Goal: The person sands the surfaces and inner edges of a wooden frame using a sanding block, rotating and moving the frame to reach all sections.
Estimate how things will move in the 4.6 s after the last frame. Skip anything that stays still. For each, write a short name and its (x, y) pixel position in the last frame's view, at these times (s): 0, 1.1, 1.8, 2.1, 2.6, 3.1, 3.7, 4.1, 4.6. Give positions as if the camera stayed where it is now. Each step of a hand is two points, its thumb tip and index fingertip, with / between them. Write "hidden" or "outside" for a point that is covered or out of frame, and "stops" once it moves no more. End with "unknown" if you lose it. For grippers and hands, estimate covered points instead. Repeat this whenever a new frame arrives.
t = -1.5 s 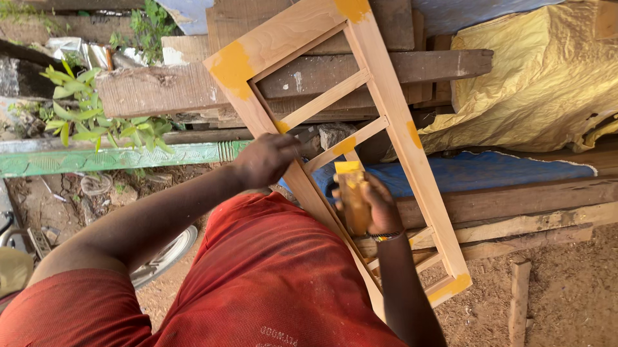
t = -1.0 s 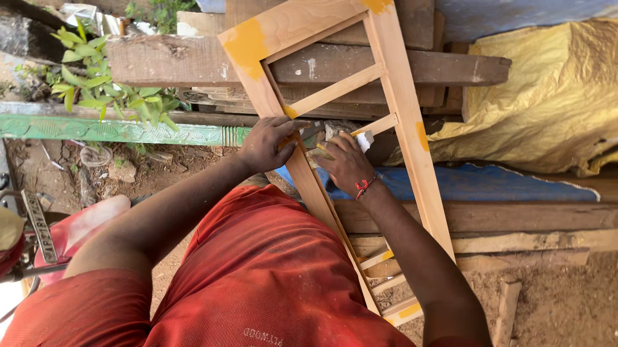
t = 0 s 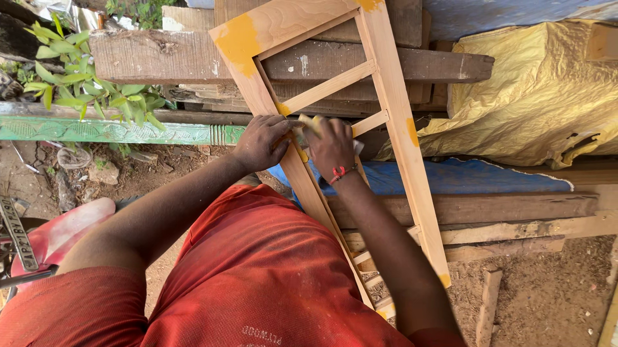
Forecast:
wooden frame with yellow patches: (340, 137) (347, 140) (347, 140) (349, 139) (357, 137) (349, 137) (349, 146) (348, 135) (328, 158)
flat scraper with yellow tip: (317, 129) (319, 158) (318, 162) (317, 161) (342, 180) (349, 185) (359, 202) (357, 197) (335, 199)
left hand: (286, 142)/(297, 123) (289, 146)/(301, 129) (289, 147)/(302, 130) (289, 149)/(304, 135) (286, 162)/(315, 151) (277, 172)/(301, 153) (293, 184)/(328, 167) (314, 173)/(330, 159) (291, 166)/(288, 172)
right hand: (310, 140)/(305, 129) (312, 178)/(310, 159) (311, 181)/(311, 167) (313, 180)/(311, 170) (335, 185)/(339, 169) (339, 187)/(348, 173) (348, 205)/(356, 188) (371, 193)/(363, 179) (345, 197)/(328, 189)

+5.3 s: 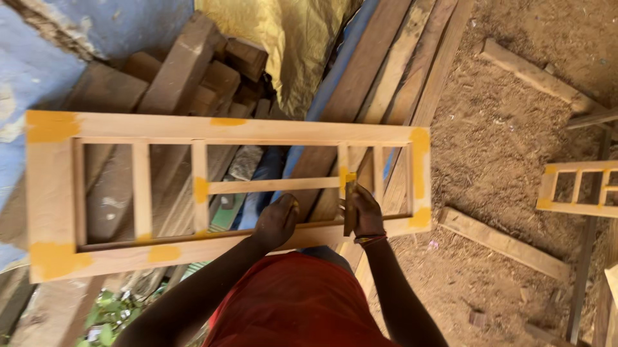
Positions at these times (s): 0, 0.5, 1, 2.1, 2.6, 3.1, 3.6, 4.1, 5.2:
wooden frame with yellow patches: (237, 187) (258, 164) (258, 179) (259, 180) (257, 183) (251, 178) (250, 176) (247, 185) (250, 179)
flat scraper with yellow tip: (350, 203) (368, 157) (363, 155) (366, 156) (383, 152) (361, 156) (373, 160) (356, 165) (388, 170)
left hand: (296, 209)/(295, 205) (331, 151)/(336, 146) (331, 129)/(333, 126) (333, 132)/(336, 128) (332, 134)/(335, 130) (327, 132)/(332, 130) (325, 132)/(329, 131) (322, 137)/(325, 134) (333, 136)/(336, 133)
right hand: (357, 195)/(353, 185) (359, 162)/(367, 146) (354, 160)/(362, 143) (358, 165)/(365, 151) (384, 161)/(376, 148) (371, 166)/(360, 155) (382, 171)/(377, 165) (350, 173)/(356, 158) (381, 169)/(384, 165)

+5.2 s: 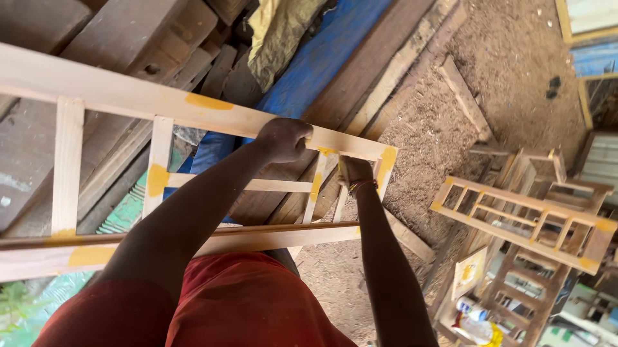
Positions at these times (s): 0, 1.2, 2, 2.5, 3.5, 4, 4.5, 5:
wooden frame with yellow patches: (198, 181) (212, 196) (209, 182) (233, 188) (250, 196) (247, 191) (244, 188) (244, 179)
flat scraper with yellow tip: (344, 169) (323, 188) (370, 222) (371, 217) (370, 176) (375, 174) (375, 172) (382, 163)
left hand: (301, 141)/(305, 138) (305, 153)/(311, 149) (327, 164)/(317, 149) (333, 176)/(328, 164) (349, 223)/(345, 220) (342, 234)/(339, 231) (335, 233)/(330, 229) (334, 228)/(330, 224)
right hand: (337, 168)/(340, 163) (323, 172)/(316, 175) (374, 212)/(363, 213) (374, 207)/(363, 202) (362, 182)/(372, 167) (371, 178)/(376, 166) (365, 176)/(374, 164) (377, 165)/(381, 166)

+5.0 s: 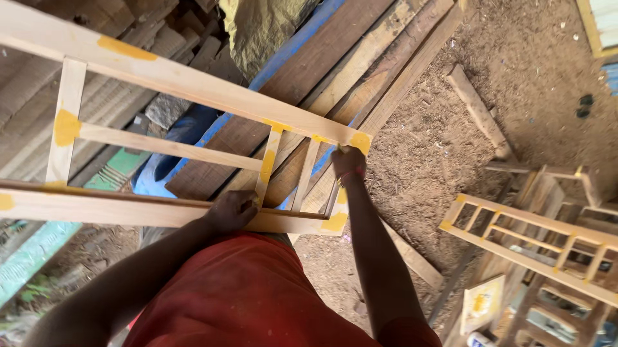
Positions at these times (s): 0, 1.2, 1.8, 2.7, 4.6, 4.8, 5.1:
wooden frame with yellow patches: (140, 142) (145, 158) (138, 161) (170, 143) (165, 131) (163, 130) (181, 130)
flat scraper with yellow tip: (341, 151) (343, 180) (349, 212) (314, 196) (297, 185) (295, 179) (286, 188)
left hand: (256, 208)/(255, 205) (268, 208)/(270, 204) (322, 157)/(315, 148) (262, 202)/(261, 202) (254, 191)/(260, 191) (256, 179)/(258, 180) (270, 191)/(274, 192)
right hand: (335, 152)/(340, 154) (338, 180)/(334, 172) (355, 206)/(347, 204) (314, 203)/(310, 187) (300, 191)/(293, 185) (290, 191)/(293, 172) (282, 196)/(286, 187)

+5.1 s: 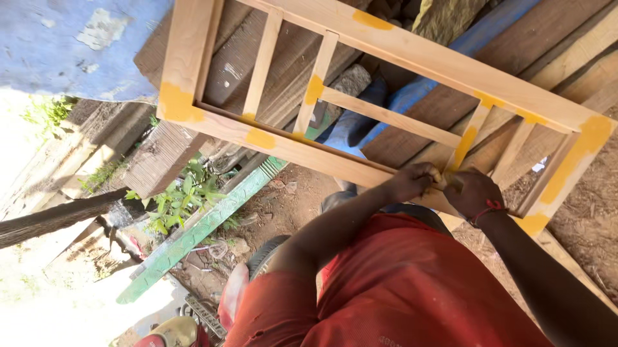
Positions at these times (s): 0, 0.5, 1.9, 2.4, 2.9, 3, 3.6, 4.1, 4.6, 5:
wooden frame with yellow patches: (362, 106) (349, 101) (368, 94) (354, 100) (382, 86) (387, 89) (330, 72) (281, 46) (273, 38) (275, 26)
flat scraper with yellow tip: (452, 181) (472, 185) (442, 190) (471, 200) (460, 148) (458, 149) (353, 83) (280, 43) (285, 36) (285, 21)
left hand: (432, 181)/(435, 182) (419, 179)/(426, 176) (425, 176)/(430, 177) (410, 186)/(407, 179) (385, 178)/(380, 170) (381, 164)/(381, 158) (204, 14)/outside outside outside outside
right hand: (446, 188)/(450, 180) (464, 186)/(465, 172) (448, 188)/(449, 185) (473, 184)/(464, 179) (467, 135)/(448, 132) (466, 128)/(446, 125) (354, 66)/(348, 64) (271, 48)/(283, 32) (276, 49)/(285, 40) (292, 34)/(283, 18)

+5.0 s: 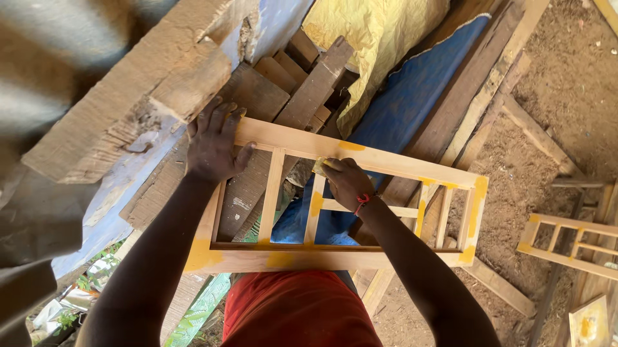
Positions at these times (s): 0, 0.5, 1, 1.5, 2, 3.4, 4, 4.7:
wooden frame with yellow patches: (340, 204) (344, 206) (341, 213) (336, 208) (335, 201) (334, 191) (327, 188) (351, 189)
flat scraper with yellow tip: (323, 168) (337, 167) (345, 197) (306, 166) (299, 145) (314, 132) (314, 141) (304, 181)
left hand: (252, 144)/(240, 110) (251, 147)/(235, 112) (257, 142)/(245, 106) (272, 123)/(264, 85) (275, 117)/(264, 79) (281, 93)/(274, 56) (232, 101)/(209, 68) (235, 107)/(217, 77)
right hand: (330, 181)/(323, 165) (347, 180)/(339, 167) (341, 190)/(338, 182) (297, 169)/(307, 156) (283, 152)/(297, 137) (320, 146)/(312, 129) (312, 154)/(312, 137) (317, 167)/(299, 161)

